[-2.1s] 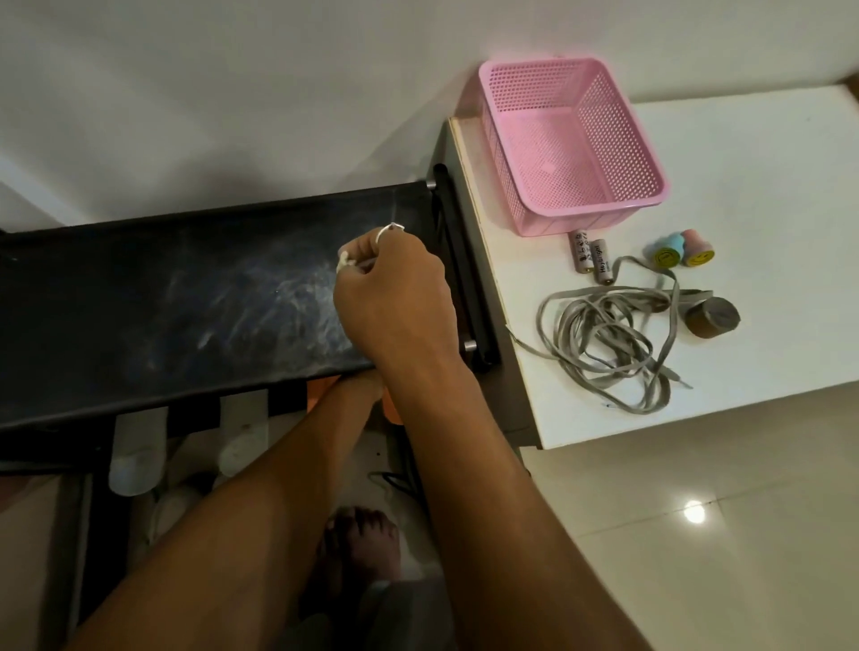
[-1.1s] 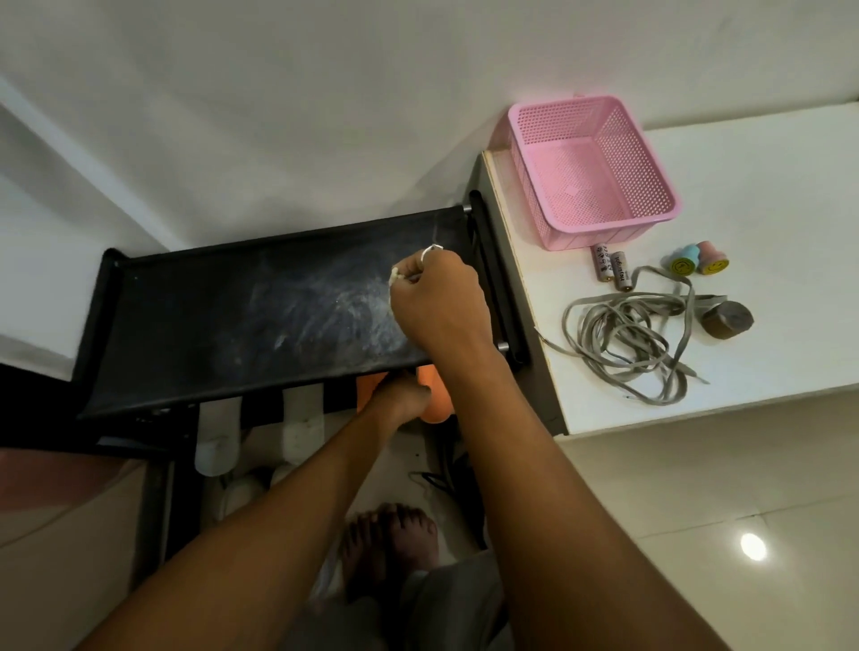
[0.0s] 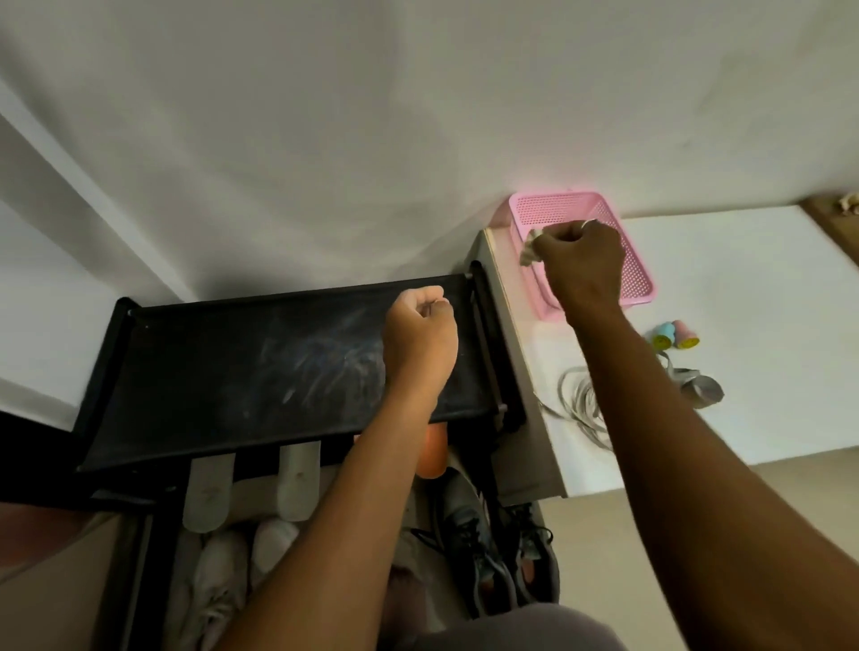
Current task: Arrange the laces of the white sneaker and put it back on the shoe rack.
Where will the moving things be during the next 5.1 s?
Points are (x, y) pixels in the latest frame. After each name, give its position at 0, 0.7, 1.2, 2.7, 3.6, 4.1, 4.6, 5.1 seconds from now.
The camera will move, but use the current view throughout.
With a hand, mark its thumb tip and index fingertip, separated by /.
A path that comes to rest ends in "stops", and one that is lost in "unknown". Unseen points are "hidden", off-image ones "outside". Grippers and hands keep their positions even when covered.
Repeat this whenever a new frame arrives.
white sneaker with pink heel: (215, 591) (215, 591) (215, 591) (210, 609) (96, 648) outside (319, 396) (308, 385)
left hand: (438, 303)/(443, 288) (429, 299)/(432, 286) (398, 285)/(403, 272) (202, 633)/(198, 626) (74, 619)/outside outside (280, 372)/(283, 395) (254, 364)/(251, 369)
right hand: (536, 241)/(530, 245) (531, 221)/(527, 229) (505, 205)/(495, 223) (220, 625)/(239, 613) (94, 609)/(141, 566) (12, 498)/(94, 517) (325, 380)/(350, 375) (344, 353)/(356, 363)

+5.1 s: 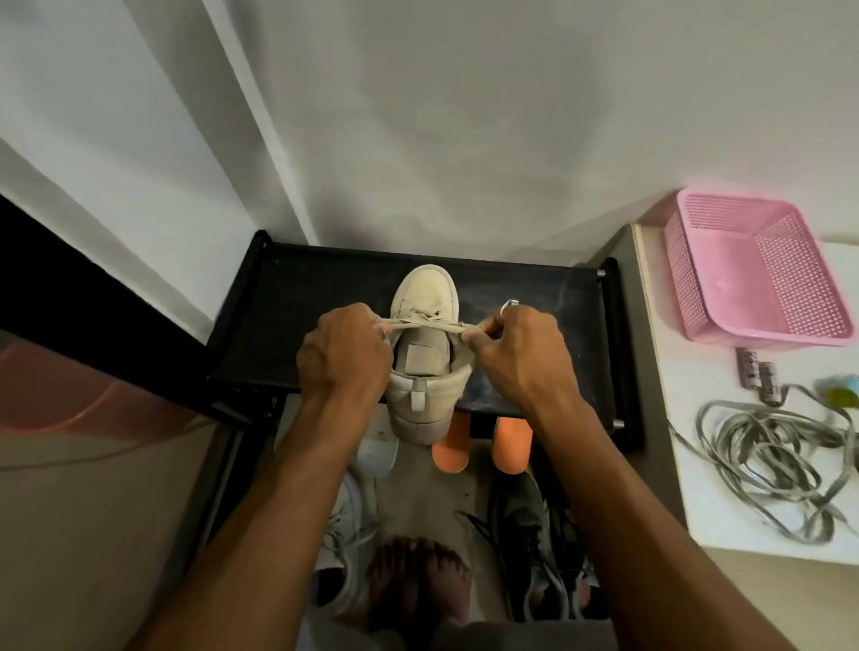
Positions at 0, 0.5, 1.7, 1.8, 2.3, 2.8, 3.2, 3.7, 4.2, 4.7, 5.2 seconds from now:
left hand: (380, 319)/(375, 323) (411, 315)/(419, 303) (417, 329)/(400, 309) (398, 324)/(395, 303) (385, 323)/(383, 317) (383, 289)/(401, 288) (403, 300)/(416, 295) (400, 303)/(415, 287) (405, 302)/(413, 300) (402, 307)/(415, 286) (391, 289)/(397, 287)
right hand: (468, 327)/(478, 341) (453, 304)/(438, 327) (431, 344)/(449, 316) (455, 335)/(460, 302) (469, 338)/(460, 338) (474, 296)/(452, 296) (442, 305)/(433, 310) (463, 303)/(440, 305) (448, 308)/(441, 313) (448, 304)/(436, 297) (457, 292)/(446, 301)

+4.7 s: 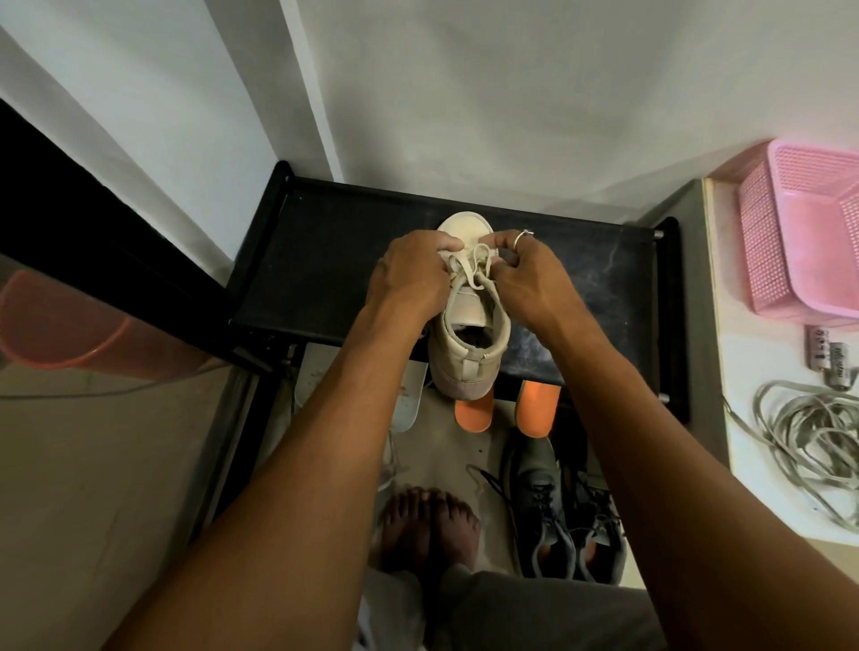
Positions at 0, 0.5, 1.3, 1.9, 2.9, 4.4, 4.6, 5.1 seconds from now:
white sneaker with pink heel: (468, 305) (468, 304) (468, 304) (466, 311) (469, 312) (480, 315) stops
left hand: (443, 258)/(457, 235) (433, 237)/(439, 235) (416, 284)/(420, 269) (447, 277)/(465, 252) (460, 271)/(437, 239) (476, 265)/(425, 262) (465, 263)/(430, 268) (461, 262)/(437, 266)
right hand: (494, 258)/(481, 249) (507, 244)/(492, 254) (533, 304)/(524, 285) (476, 322)/(485, 274) (464, 282)/(486, 260) (493, 243)/(516, 251) (494, 237)/(518, 250) (498, 234)/(516, 246)

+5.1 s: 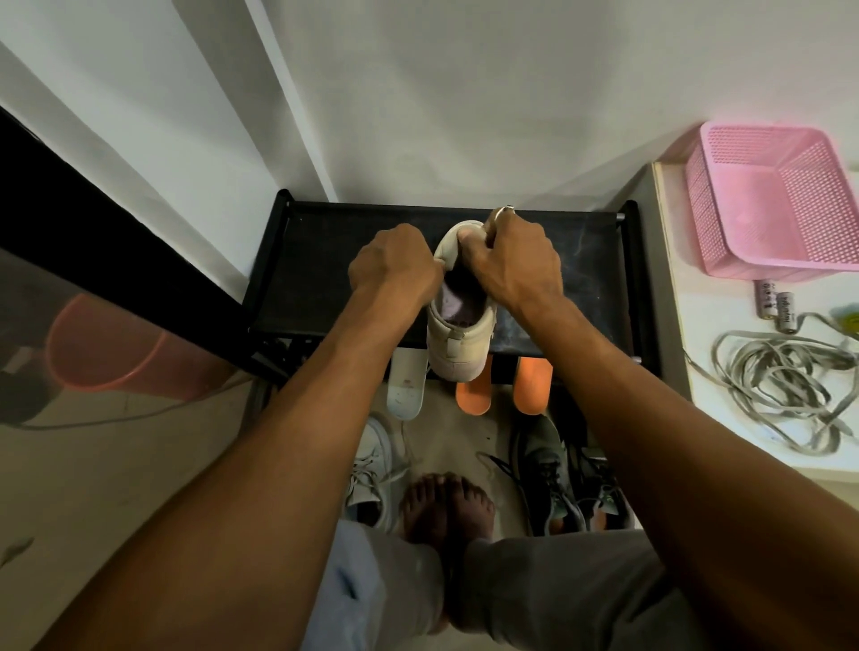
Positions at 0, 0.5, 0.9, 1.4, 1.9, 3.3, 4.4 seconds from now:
left hand: (439, 256)/(418, 261) (427, 274)/(410, 275) (440, 271)/(428, 280) (431, 256)/(417, 268) (446, 235)/(453, 254) (470, 249)/(466, 253) (434, 236)/(409, 269)
right hand: (466, 229)/(485, 238) (462, 268)/(491, 284) (479, 280)/(507, 282) (471, 258)/(521, 264) (483, 224)/(478, 252) (479, 258)/(485, 253) (515, 230)/(515, 264)

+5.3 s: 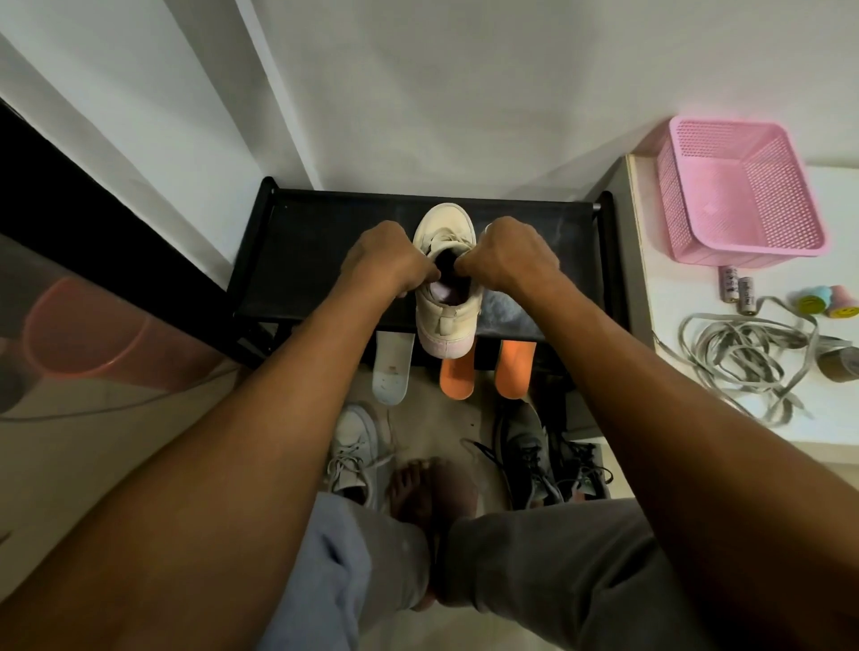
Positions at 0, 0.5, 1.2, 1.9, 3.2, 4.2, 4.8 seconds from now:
white sneaker with pink heel: (447, 281) (442, 280) (290, 251) (278, 239) (282, 233) stops
white sneaker with pink heel: (352, 458) (352, 458) (352, 458) (352, 458) (350, 461) (233, 459) (312, 365)
left hand: (443, 269)/(411, 277) (439, 277)/(414, 274) (254, 225)/(241, 220) (222, 218)/(208, 185) (334, 478)/(329, 481) (225, 408)/(198, 439) (236, 278)/(206, 301)
right hand: (454, 263)/(479, 260) (457, 271)/(473, 273) (294, 250)/(302, 240) (302, 260)/(298, 249) (359, 485)/(374, 470) (265, 405)/(278, 436) (342, 268)/(367, 322)

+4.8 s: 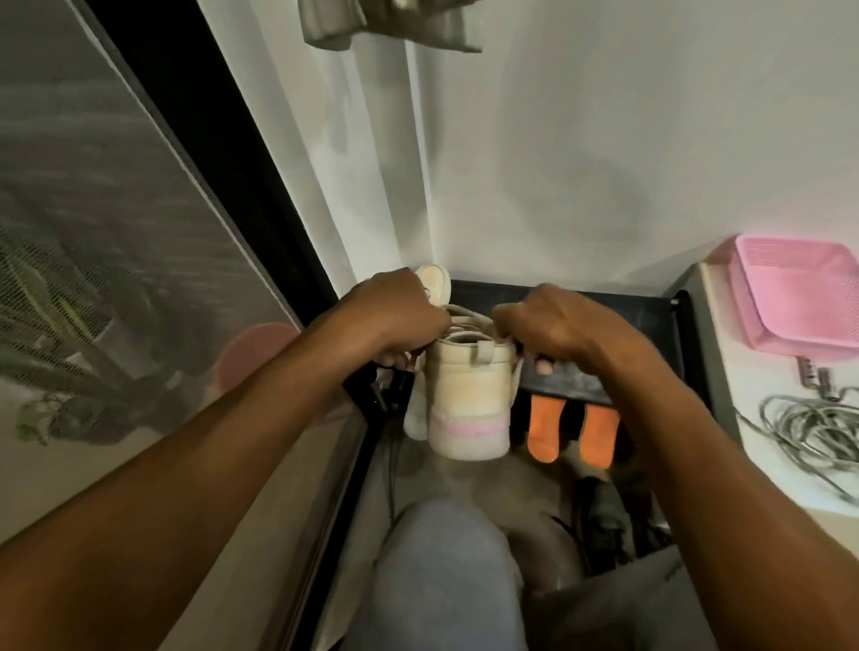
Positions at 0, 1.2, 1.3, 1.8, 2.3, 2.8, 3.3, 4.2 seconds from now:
white sneaker with pink heel: (470, 380) (553, 374) stops
left hand: (438, 319)/(419, 330) (545, 325)/(545, 328) (547, 323)/(550, 328) (529, 324)/(536, 316) (534, 332)/(540, 333) (529, 324)/(525, 324) (528, 334)/(536, 332) (526, 331)/(531, 320)
right hand: (499, 318)/(513, 353) (564, 332)/(554, 330) (555, 332)/(544, 341) (575, 320)/(559, 338) (559, 336)/(548, 346) (566, 326)/(564, 345) (567, 339)/(554, 344) (560, 340)/(551, 331)

